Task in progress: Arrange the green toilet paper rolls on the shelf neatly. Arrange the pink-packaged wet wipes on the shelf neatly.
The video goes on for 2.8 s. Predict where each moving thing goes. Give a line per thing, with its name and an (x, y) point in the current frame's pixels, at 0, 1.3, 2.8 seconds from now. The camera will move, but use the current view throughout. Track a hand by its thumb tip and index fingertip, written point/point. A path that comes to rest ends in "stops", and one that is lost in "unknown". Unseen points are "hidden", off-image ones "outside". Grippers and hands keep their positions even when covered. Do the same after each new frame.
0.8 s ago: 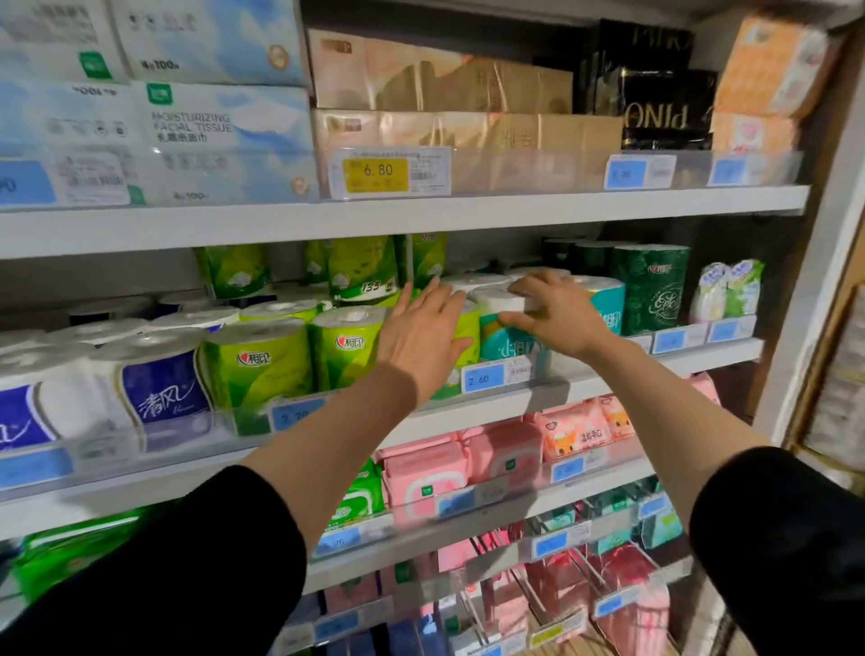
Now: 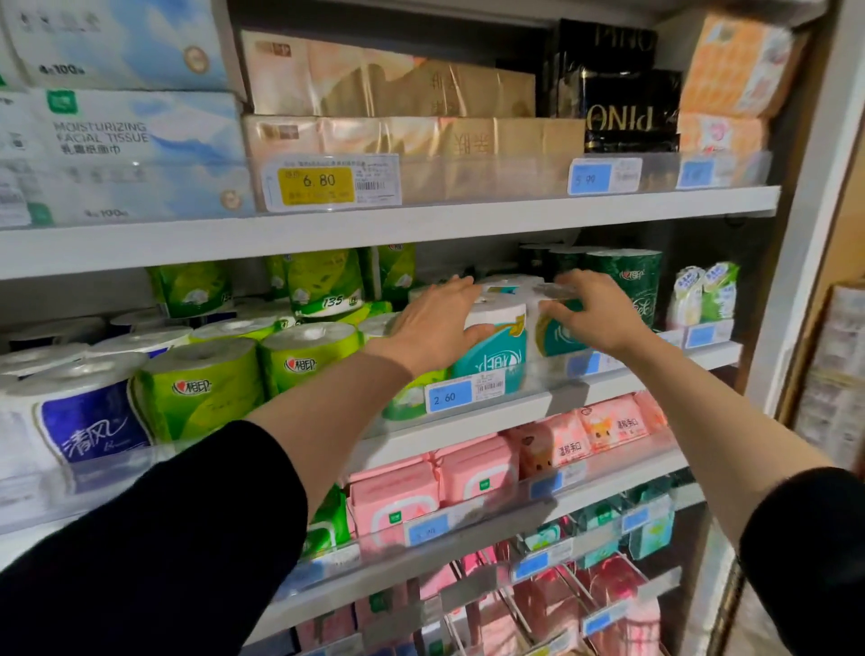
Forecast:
left hand: (493, 322)/(481, 278) (482, 509)/(491, 489) (531, 453)/(554, 417)
right hand: (540, 301)/(555, 285) (573, 446)/(595, 437) (591, 433)/(594, 409)

